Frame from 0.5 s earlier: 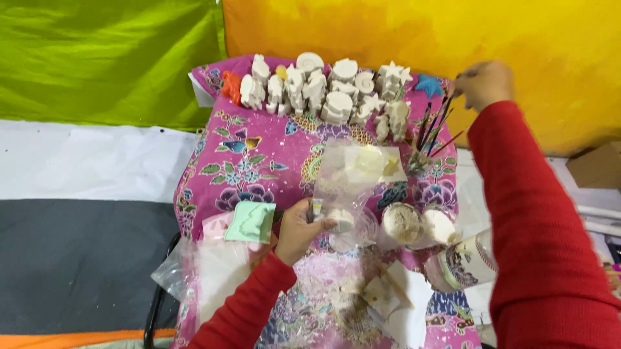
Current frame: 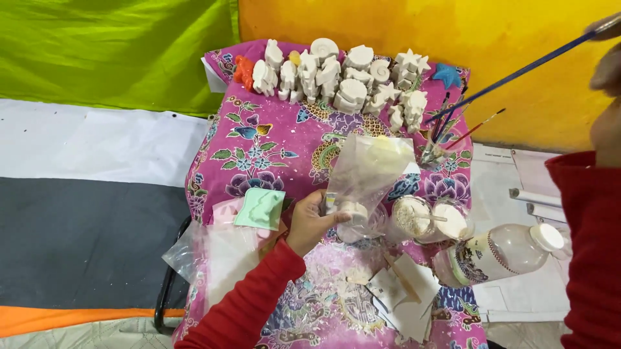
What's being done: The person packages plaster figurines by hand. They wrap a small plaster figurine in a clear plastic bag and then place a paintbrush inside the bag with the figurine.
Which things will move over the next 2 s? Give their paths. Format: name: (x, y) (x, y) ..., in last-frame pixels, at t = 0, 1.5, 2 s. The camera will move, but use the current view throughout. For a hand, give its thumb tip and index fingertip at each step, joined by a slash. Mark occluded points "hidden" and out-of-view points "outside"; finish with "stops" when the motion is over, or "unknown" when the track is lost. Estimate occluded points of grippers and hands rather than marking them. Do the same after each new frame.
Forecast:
clear plastic bag with plaster figurine: (361, 186) (371, 198) (368, 192)
blue-handled paintbrush: (521, 72) (374, 186) (374, 182)
right hand: (608, 62)/(593, 62) (379, 156)/(380, 144) (391, 190)/(389, 136)

